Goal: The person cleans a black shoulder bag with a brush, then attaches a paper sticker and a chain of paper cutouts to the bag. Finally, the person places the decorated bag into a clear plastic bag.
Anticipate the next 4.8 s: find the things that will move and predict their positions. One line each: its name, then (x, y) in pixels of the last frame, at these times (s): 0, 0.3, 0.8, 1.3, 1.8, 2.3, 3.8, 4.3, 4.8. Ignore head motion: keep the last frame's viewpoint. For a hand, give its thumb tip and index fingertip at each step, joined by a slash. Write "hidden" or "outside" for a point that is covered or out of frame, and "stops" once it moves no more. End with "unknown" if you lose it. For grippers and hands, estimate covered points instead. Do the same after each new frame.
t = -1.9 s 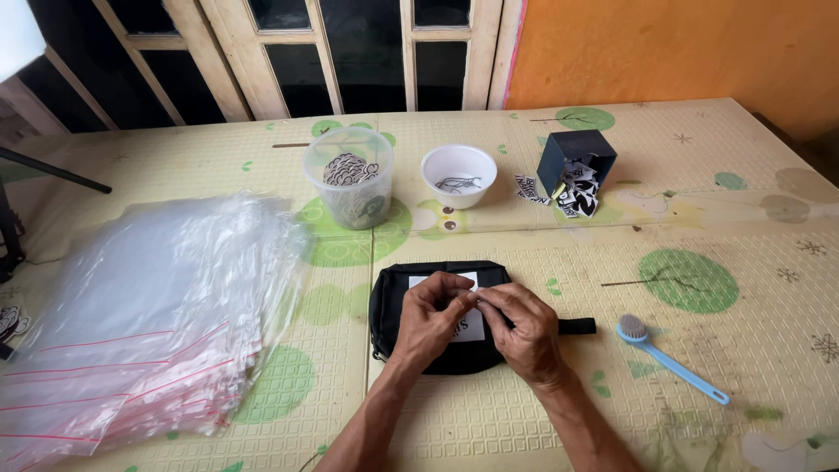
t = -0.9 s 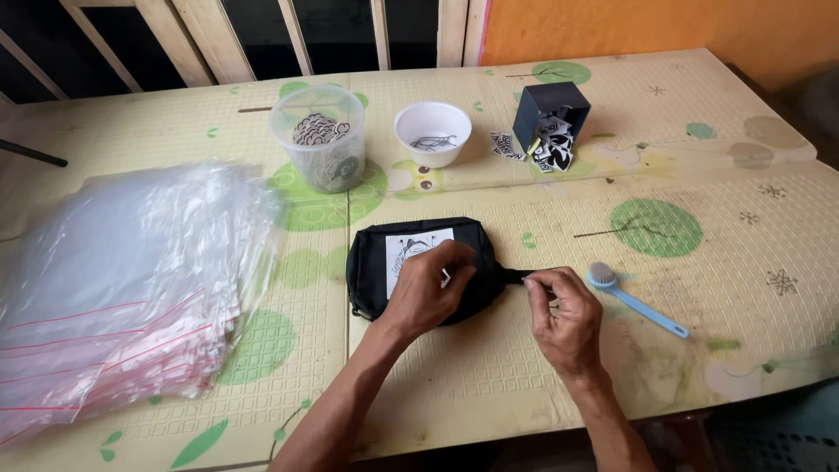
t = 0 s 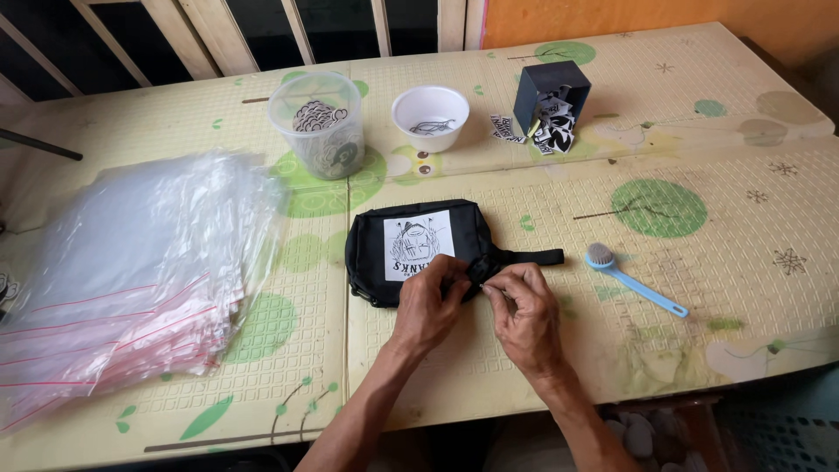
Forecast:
left hand: (466, 284)/(465, 271) (466, 286)/(465, 272) (468, 286)/(476, 284) (468, 284)/(480, 288) (469, 285)/(471, 281) stops

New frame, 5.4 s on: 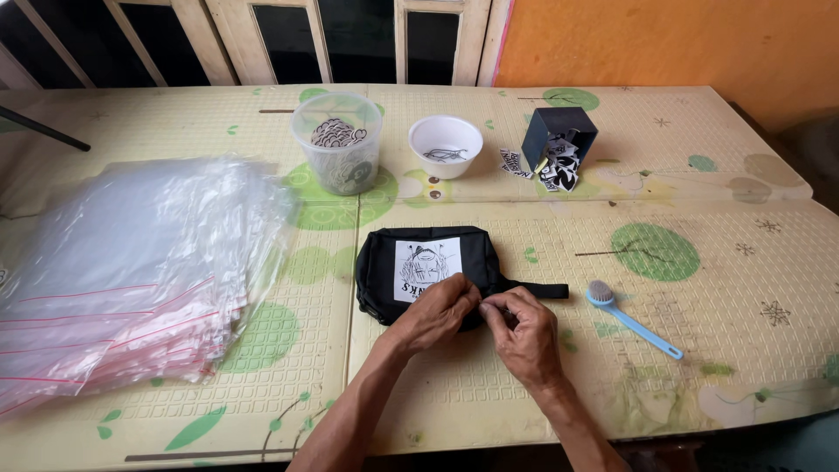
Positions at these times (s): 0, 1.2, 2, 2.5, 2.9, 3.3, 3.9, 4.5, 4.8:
skull-shaped paper tag: hidden hidden hidden hidden hidden hidden (413, 197) (460, 283) (463, 288)
left hand: (473, 295)/(470, 307) (479, 298)/(474, 289) (473, 301)/(468, 285) (465, 280)/(456, 273) (344, 117)/(342, 110) (339, 119)/(348, 110) (379, 201)/(399, 193) (454, 286)/(447, 289) (457, 293)/(448, 294)

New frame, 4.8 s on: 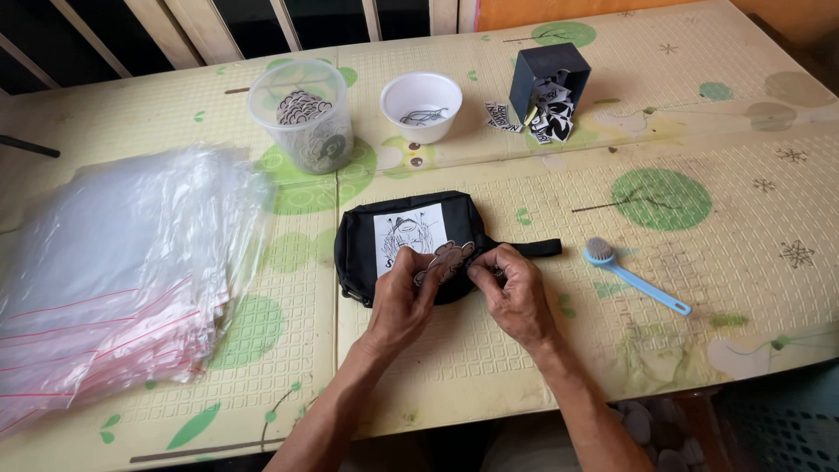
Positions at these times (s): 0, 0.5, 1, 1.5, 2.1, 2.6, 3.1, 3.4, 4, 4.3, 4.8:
skull-shaped paper tag: (446, 262) (452, 262) (459, 270) (461, 276) (468, 288) (462, 298) (454, 256) (456, 259) stops
left hand: (439, 268)/(430, 271) (445, 275)/(436, 281) (452, 285)/(443, 291) (454, 271)/(445, 256) (466, 266)/(462, 263) (463, 269)/(458, 274) (469, 274)/(467, 278) (460, 270)/(459, 272) (466, 292)/(467, 277) (469, 287)/(467, 278) (466, 278)/(465, 278)

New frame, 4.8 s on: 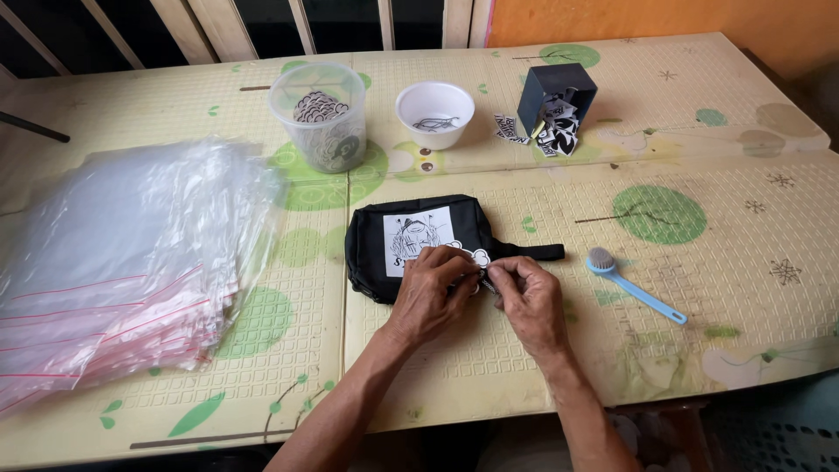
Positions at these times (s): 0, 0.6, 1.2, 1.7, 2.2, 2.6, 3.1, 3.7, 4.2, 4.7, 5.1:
right hand: (494, 269)/(487, 268) (491, 286)/(483, 276) (494, 279)/(495, 277) (492, 281)/(493, 281) (491, 280)/(492, 281) (489, 280)/(489, 281) (484, 280)/(484, 281) stops

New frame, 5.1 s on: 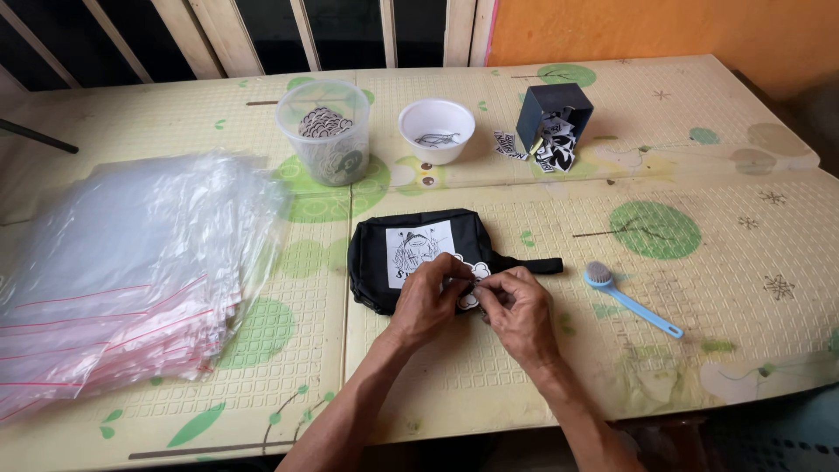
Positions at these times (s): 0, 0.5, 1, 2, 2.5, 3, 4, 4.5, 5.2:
thin black tag string: (476, 282) (476, 285) (481, 294) (489, 281) (485, 285) (483, 291) (489, 295) (487, 307) (482, 296)
left hand: (465, 282)/(468, 275) (468, 287)/(479, 280) (470, 286)/(461, 271) (465, 295)/(475, 283) (474, 291)/(478, 285) (478, 298)/(483, 286) (480, 291)/(480, 288) stops
right hand: (479, 288)/(479, 288) (481, 285)/(478, 283) (480, 307)/(487, 289) (502, 281)/(493, 281) (482, 291)/(477, 284) (486, 282)/(486, 284) (497, 300)/(495, 286) (489, 296)/(480, 298) (488, 292)/(484, 298)

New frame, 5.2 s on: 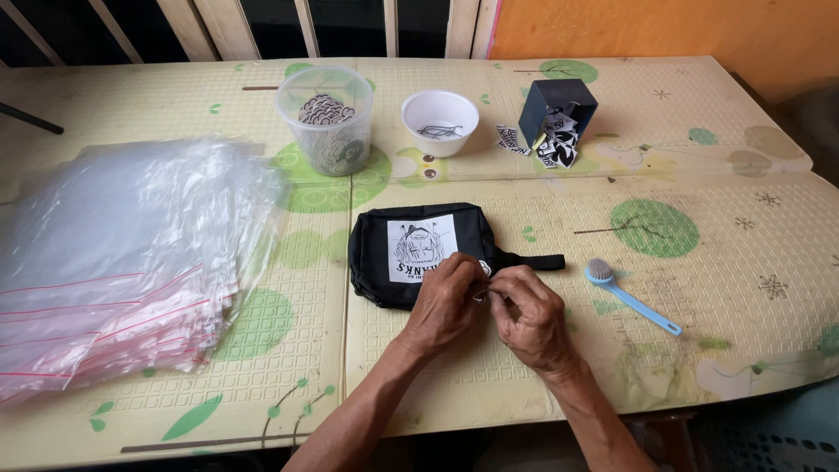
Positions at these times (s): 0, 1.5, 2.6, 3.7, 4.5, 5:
left hand: (484, 284)/(482, 284) (479, 294)/(480, 285) (471, 294)/(475, 277) (478, 287)/(482, 272) (465, 288)/(472, 282) (469, 275)/(467, 259)

